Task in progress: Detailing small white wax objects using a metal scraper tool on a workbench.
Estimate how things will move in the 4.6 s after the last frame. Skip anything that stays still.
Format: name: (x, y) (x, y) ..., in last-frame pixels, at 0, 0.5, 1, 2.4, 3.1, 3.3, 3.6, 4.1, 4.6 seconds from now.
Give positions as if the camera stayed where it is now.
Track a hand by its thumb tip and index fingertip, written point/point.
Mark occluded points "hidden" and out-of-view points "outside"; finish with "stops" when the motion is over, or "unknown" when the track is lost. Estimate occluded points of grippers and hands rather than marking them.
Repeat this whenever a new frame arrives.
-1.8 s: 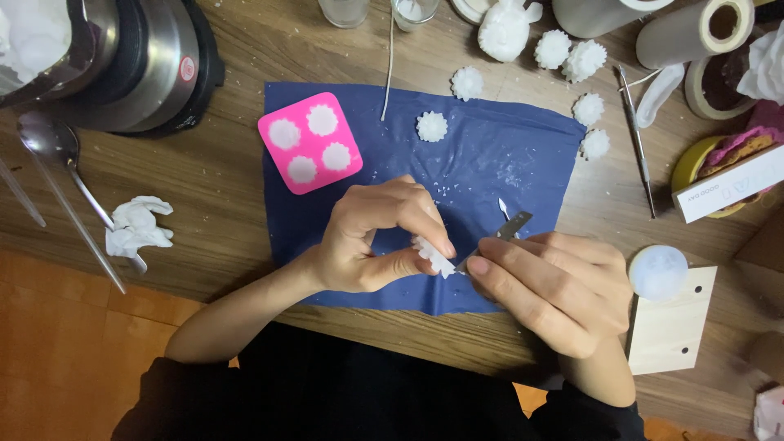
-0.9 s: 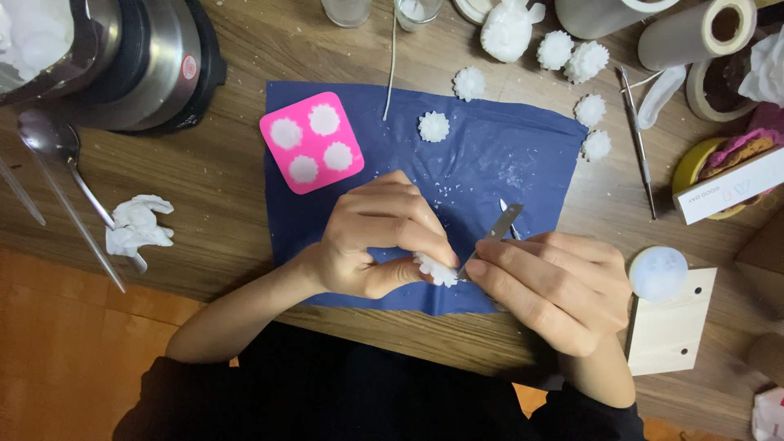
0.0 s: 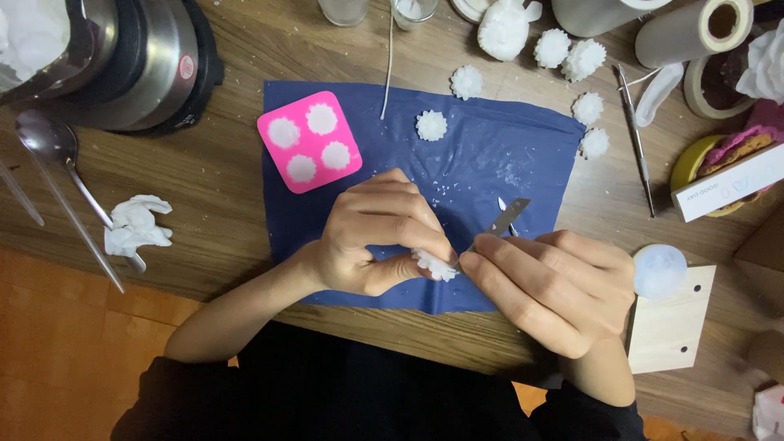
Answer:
flat metal scraper blade: (492, 232) (491, 232) (472, 251) (468, 265) (466, 263) (463, 262) (460, 259) (482, 258) (477, 258)
right hand: (475, 256)/(471, 254) (473, 258)/(467, 255) (495, 245)/(481, 236) (494, 240)/(471, 257) (497, 234)/(466, 256) (496, 243)/(463, 255) (488, 234)/(461, 252) (465, 272)/(479, 250) (504, 248)/(478, 245)

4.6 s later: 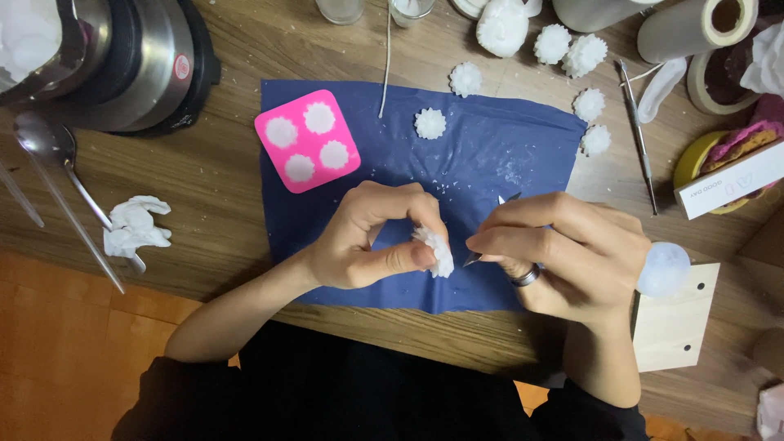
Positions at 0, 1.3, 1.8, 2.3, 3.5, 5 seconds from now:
small white wax flower: (437, 251) (437, 233) (439, 237) (440, 242) (440, 249) (439, 251)
flat metal scraper blade: (474, 257) (471, 240) (467, 244) (465, 247) (463, 254) (461, 258)
left hand: (441, 255)/(436, 259) (440, 240)/(439, 232) (442, 243)/(449, 246) (445, 247)/(443, 250) (444, 253)/(441, 259) (443, 255)/(441, 258)
right hand: (502, 247)/(476, 244) (488, 235)/(478, 229) (481, 232)/(472, 230) (483, 237)/(470, 232) (490, 241)/(469, 240) (485, 247)/(466, 247)

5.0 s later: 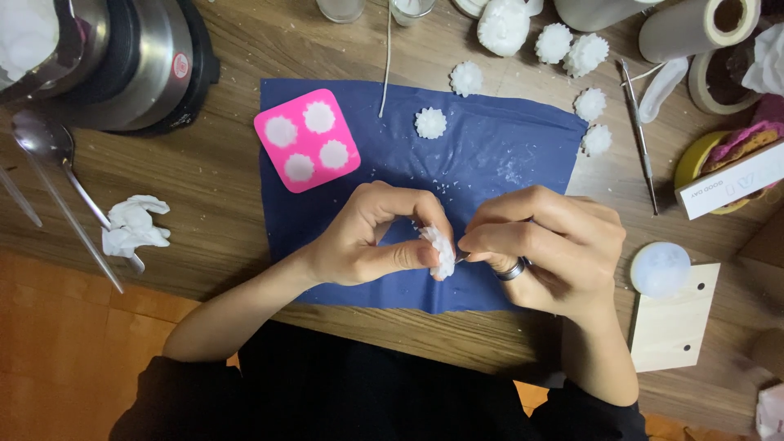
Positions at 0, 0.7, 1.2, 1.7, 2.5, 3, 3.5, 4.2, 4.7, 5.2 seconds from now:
small white wax flower: (441, 251) (442, 252) (442, 255) (442, 257) (440, 254) (439, 249) (438, 248) (437, 240) (426, 239) (426, 244)
flat metal scraper blade: (463, 258) (463, 260) (463, 260) (463, 261) (461, 260) (460, 259) (459, 258) (482, 234) (492, 224) (491, 226)
left hand: (445, 256)/(443, 259) (446, 255)/(443, 258) (447, 256)/(444, 260) (447, 258)/(442, 264) (445, 258)/(442, 261) (446, 251)/(436, 256) (445, 250)/(437, 256) (440, 247)/(441, 245) (437, 247)/(439, 233) (439, 249)/(440, 242)
right hand: (488, 248)/(468, 248) (490, 244)/(467, 248) (490, 247)/(465, 254) (485, 250)/(462, 253) (486, 250)/(462, 252) (504, 231)/(465, 243) (498, 234)/(462, 243) (506, 232)/(492, 224) (480, 251)/(479, 233) (475, 249)/(479, 238)

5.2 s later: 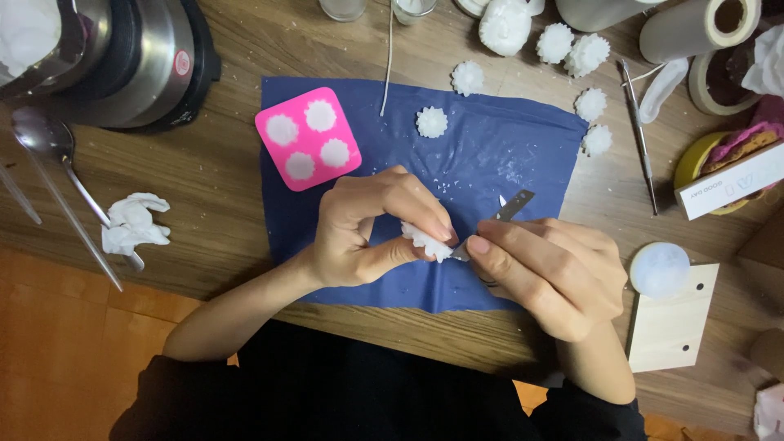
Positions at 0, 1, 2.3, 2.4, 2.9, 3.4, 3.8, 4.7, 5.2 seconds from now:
small white wax flower: (428, 243) (432, 256) (430, 239) (429, 238) (430, 248) (422, 236) (424, 239) (431, 231) (423, 176)
flat metal scraper blade: (492, 224) (492, 217) hidden hidden (498, 237) (462, 243) (458, 249) (515, 222) (486, 206)
left hand: (440, 247)/(441, 240) (441, 260)/(448, 255) (439, 249)/(450, 240) (439, 247)/(448, 236) (424, 246)/(439, 229) (428, 240)/(432, 226) (429, 243)/(432, 230) (433, 235)/(445, 228) (430, 188)/(433, 159)
right hand: (476, 247)/(480, 237) (474, 244)/(471, 247) (542, 230)/(475, 222) (539, 226)/(491, 216) (497, 273)/(483, 257) (476, 251)/(480, 242) (478, 260)/(469, 247) (502, 277)/(495, 234) (496, 205)/(481, 185)

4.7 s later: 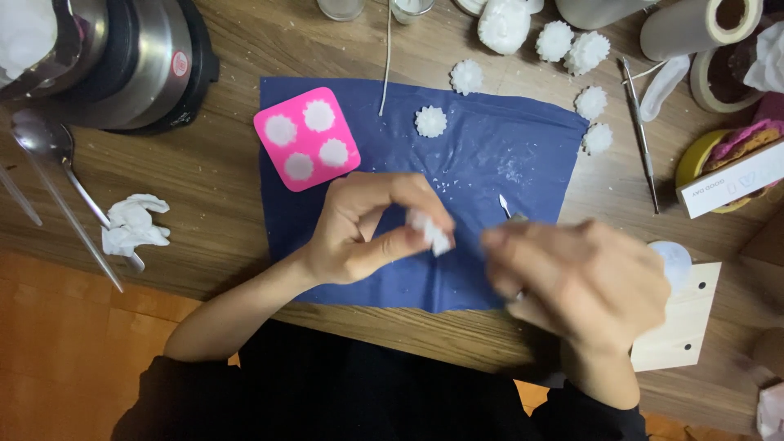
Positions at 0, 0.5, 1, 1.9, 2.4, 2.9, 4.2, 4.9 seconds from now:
small white wax flower: (430, 232) (422, 176) (419, 185) (443, 239) (442, 242) (443, 247) (432, 212) (425, 252)
flat metal scraper blade: (514, 222) (486, 206) (480, 208) (472, 235) (470, 237) (470, 238) (483, 228) (497, 245)
left hand: (432, 236)/(444, 228) (429, 188)/(431, 159) (427, 193)/(428, 178) (448, 241)/(449, 246) (447, 244)/(446, 248) (446, 249)/(443, 251) (436, 218)/(443, 210) (425, 247)/(440, 237)
right hand: (501, 277)/(494, 234) (495, 205)/(480, 185) (483, 209)/(485, 219) (525, 214)/(472, 224) (519, 212)/(468, 226) (512, 216)/(465, 231) (524, 212)/(490, 220) (480, 261)/(479, 253)

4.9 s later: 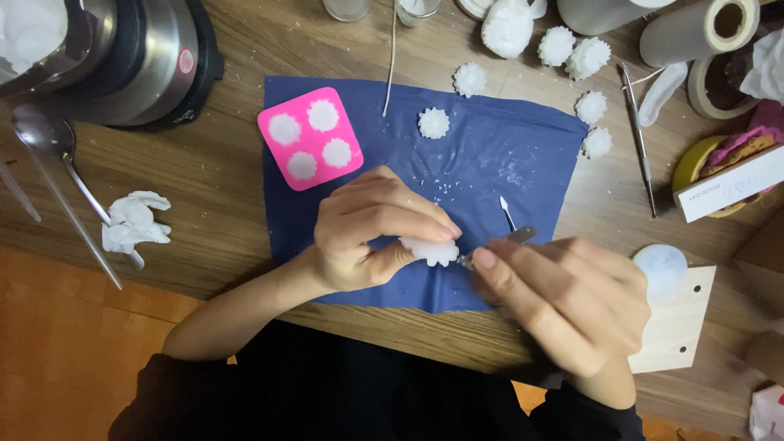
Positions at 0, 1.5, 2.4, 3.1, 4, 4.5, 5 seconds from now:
small white wax flower: (431, 250) (433, 281) (426, 240) (431, 252) (433, 258) (436, 264) (439, 271)
flat metal scraper blade: (502, 244) (499, 250) (502, 245) (500, 226) (497, 227) (496, 227) (490, 227)
left hand: (431, 245)/(446, 235) (426, 262)/(454, 261) (440, 242)/(440, 230) (440, 251)/(448, 246) (442, 256)/(449, 253) (446, 264)/(449, 262) (448, 270)/(448, 269)
right hand: (486, 259)/(484, 252) (480, 264)/(474, 278) (514, 223)/(503, 224) (505, 256)/(480, 243) (511, 257)/(481, 247) (498, 255)/(478, 251) (482, 255)/(474, 259)

